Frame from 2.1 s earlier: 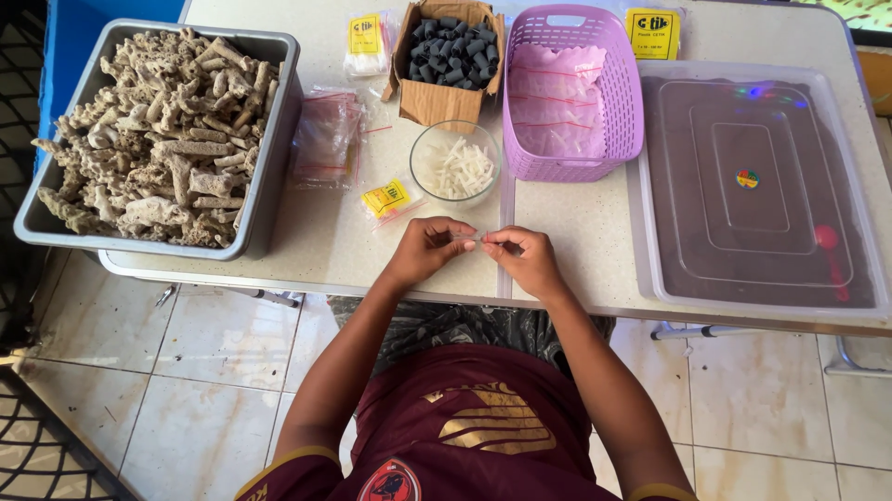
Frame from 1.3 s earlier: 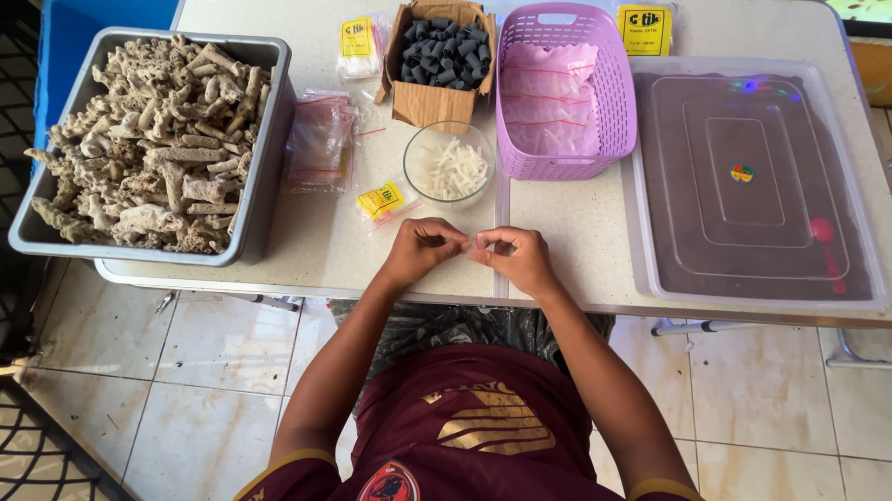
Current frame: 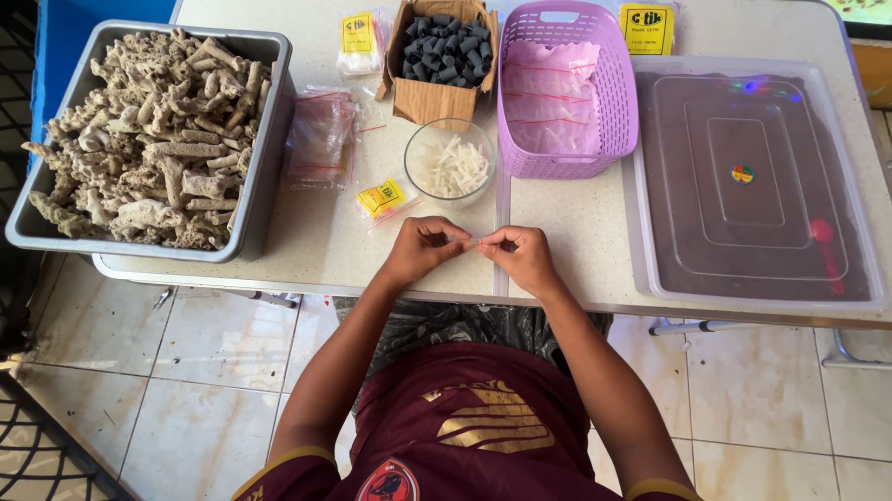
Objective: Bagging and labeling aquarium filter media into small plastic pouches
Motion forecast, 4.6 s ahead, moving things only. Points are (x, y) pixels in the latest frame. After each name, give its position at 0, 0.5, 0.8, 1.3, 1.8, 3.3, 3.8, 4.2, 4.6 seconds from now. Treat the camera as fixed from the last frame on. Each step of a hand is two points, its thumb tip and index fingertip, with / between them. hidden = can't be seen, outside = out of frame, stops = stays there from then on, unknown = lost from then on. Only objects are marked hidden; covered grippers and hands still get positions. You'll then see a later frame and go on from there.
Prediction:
small clear zip pouch: (474, 244) (474, 243) (475, 243) (475, 238) (471, 233) (600, 117) (590, 135) (589, 136) (585, 145)
left hand: (473, 248)/(473, 237) (474, 250)/(474, 238) (472, 249)/(474, 238) (471, 246)/(471, 231) (469, 236)/(469, 226) (471, 225)/(476, 221) (470, 221)/(473, 218) stops
right hand: (479, 247)/(477, 239) (478, 243)/(477, 237) (479, 241)/(478, 236) (475, 246)/(479, 225) (483, 234)/(483, 226) (624, 108)/(617, 104) (607, 122)/(602, 123) (596, 109)/(592, 108) (597, 120)/(594, 129)

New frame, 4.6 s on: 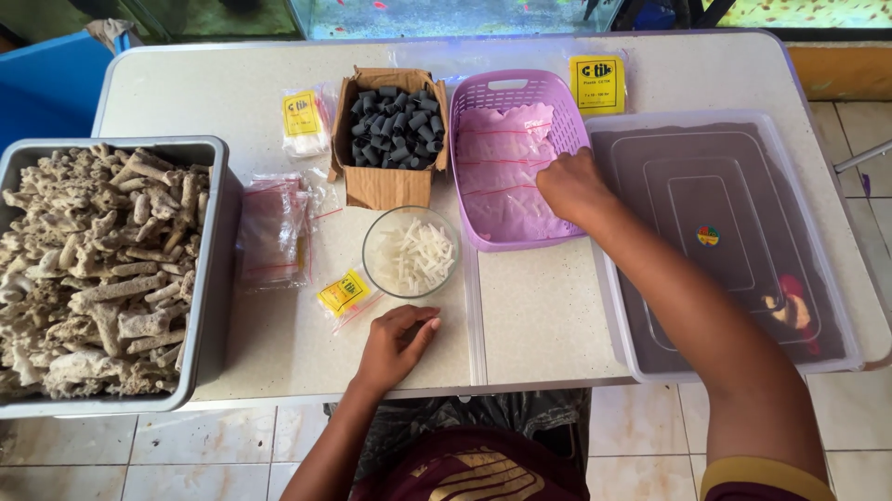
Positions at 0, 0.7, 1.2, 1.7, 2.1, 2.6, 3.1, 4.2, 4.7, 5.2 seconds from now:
small clear zip pouch: hidden hidden hidden hidden hidden (364, 315) (445, 337) (443, 339) (443, 335) (450, 341)
left hand: (439, 321)/(440, 314) (444, 344)/(440, 336) (363, 332)/(359, 325) (340, 311)/(353, 296) (349, 310)/(353, 307) (370, 323)/(373, 319) (444, 339)/(447, 322) (448, 339)/(439, 322) stops
right hand: (558, 185)/(557, 193) (468, 314)/(463, 311) (466, 321)/(466, 316) (466, 325)/(466, 323) (466, 325)/(465, 326) (469, 325)/(467, 325) (453, 338)/(456, 334) (447, 346)/(449, 343) (456, 338)/(451, 338) (462, 335)/(459, 338)

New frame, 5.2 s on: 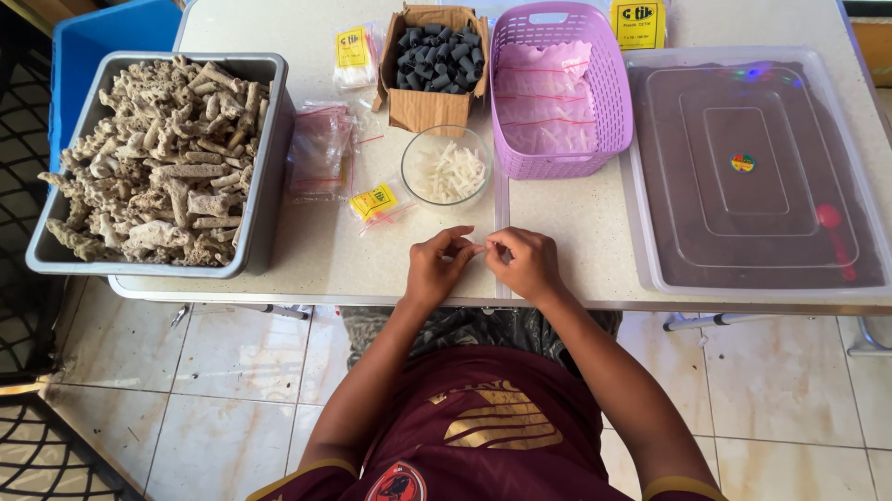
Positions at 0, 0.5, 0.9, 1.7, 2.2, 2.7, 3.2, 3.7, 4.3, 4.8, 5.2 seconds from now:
small clear zip pouch: (478, 248) (487, 250) (483, 251) (473, 247) (473, 251) (462, 245) (453, 240) (455, 242) (467, 248) stops
pinch of white filter media sticks: hidden hidden hidden hidden hidden hidden (435, 184) (467, 201) (468, 250) stops
left hand: (479, 249)/(473, 229) (493, 260)/(481, 224) (489, 263)/(482, 233) (488, 259)/(475, 228) (486, 264)/(481, 239) (486, 253)/(470, 225) (477, 249)/(458, 222) (478, 251)/(460, 223) (484, 260)/(471, 232) stops
right hand: (489, 243)/(487, 245) (494, 245)/(487, 248) (491, 249)/(484, 247) (493, 242)/(487, 242) (481, 256)/(481, 263) (470, 190)/(464, 184) (438, 184)/(440, 190) (469, 201)/(468, 191) (488, 239)/(489, 233) (486, 239)/(472, 244) (473, 247)/(472, 264)

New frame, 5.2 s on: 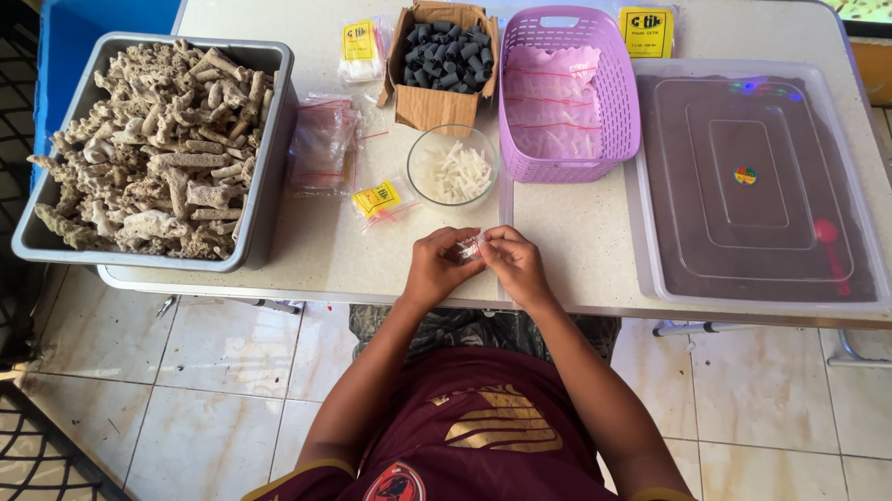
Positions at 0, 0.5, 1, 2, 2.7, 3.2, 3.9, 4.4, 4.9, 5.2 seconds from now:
left hand: (487, 263)/(479, 234) (482, 258)/(477, 230) (484, 262)/(477, 230) (480, 250)/(476, 239) (478, 246)/(476, 240) (477, 245)/(474, 238) (479, 249)/(478, 242) (480, 246)/(479, 240) (472, 242)/(464, 225) (474, 242)/(468, 230)
right hand: (480, 245)/(477, 262) (488, 237)/(482, 245) (477, 252)/(486, 227) (481, 244)/(484, 236) (481, 242)/(483, 237) (475, 249)/(481, 236) (483, 242)/(483, 235) (484, 241)/(485, 234) (484, 241)/(487, 234) (490, 237)/(493, 231)

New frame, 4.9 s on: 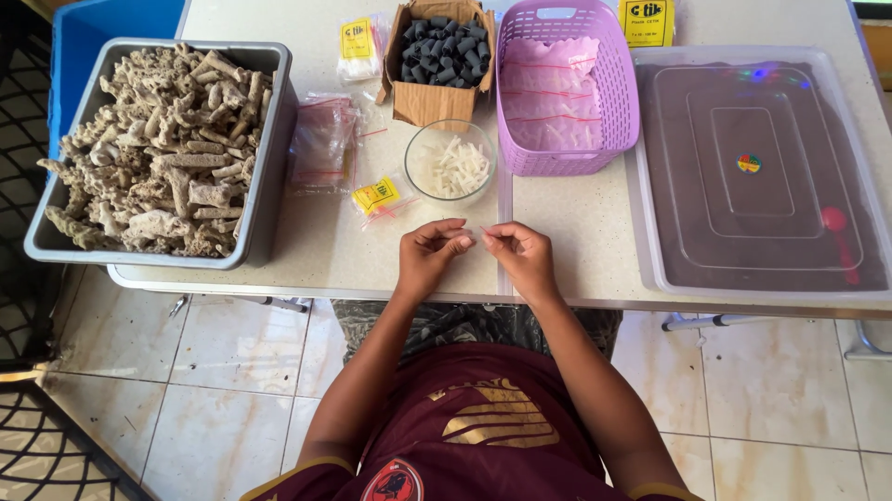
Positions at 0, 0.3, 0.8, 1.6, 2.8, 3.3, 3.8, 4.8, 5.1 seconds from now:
small clear zip pouch: (475, 239) (480, 237) (518, 214) (547, 141) hidden hidden hidden hidden hidden
pinch of white filter media sticks: hidden hidden (521, 216) (545, 143) hidden hidden hidden hidden hidden
left hand: (471, 239)/(463, 222) (473, 239)/(467, 227) (473, 237)/(462, 223) (479, 236)/(471, 234) (468, 221)/(465, 212) (397, 223)/(401, 214) (389, 224)/(402, 213) (401, 234)/(400, 233) (414, 240)/(418, 239)
right hand: (483, 237)/(486, 230) (489, 234)/(492, 227) (535, 215)/(539, 204) (549, 133)/(543, 124) (514, 137)/(516, 127) (493, 222)/(495, 226) (495, 221)/(496, 225) (490, 231)/(488, 232) (492, 231)/(491, 232)

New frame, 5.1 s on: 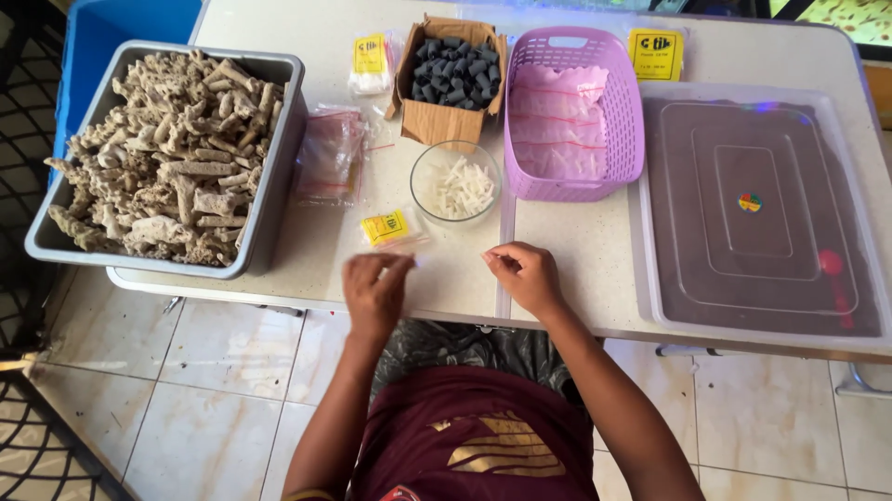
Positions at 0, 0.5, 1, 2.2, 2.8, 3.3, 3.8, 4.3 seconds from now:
small clear zip pouch: (408, 262) (471, 253) (473, 250) (471, 267) (473, 266) (472, 267) (462, 250) (484, 270)
left hand: (410, 262)/(415, 261) (465, 259)/(447, 226) (471, 259)/(458, 233) (480, 274)/(477, 273) (474, 269)/(473, 269) (475, 270)/(475, 269) (463, 262)/(461, 266) (480, 271)/(474, 251)

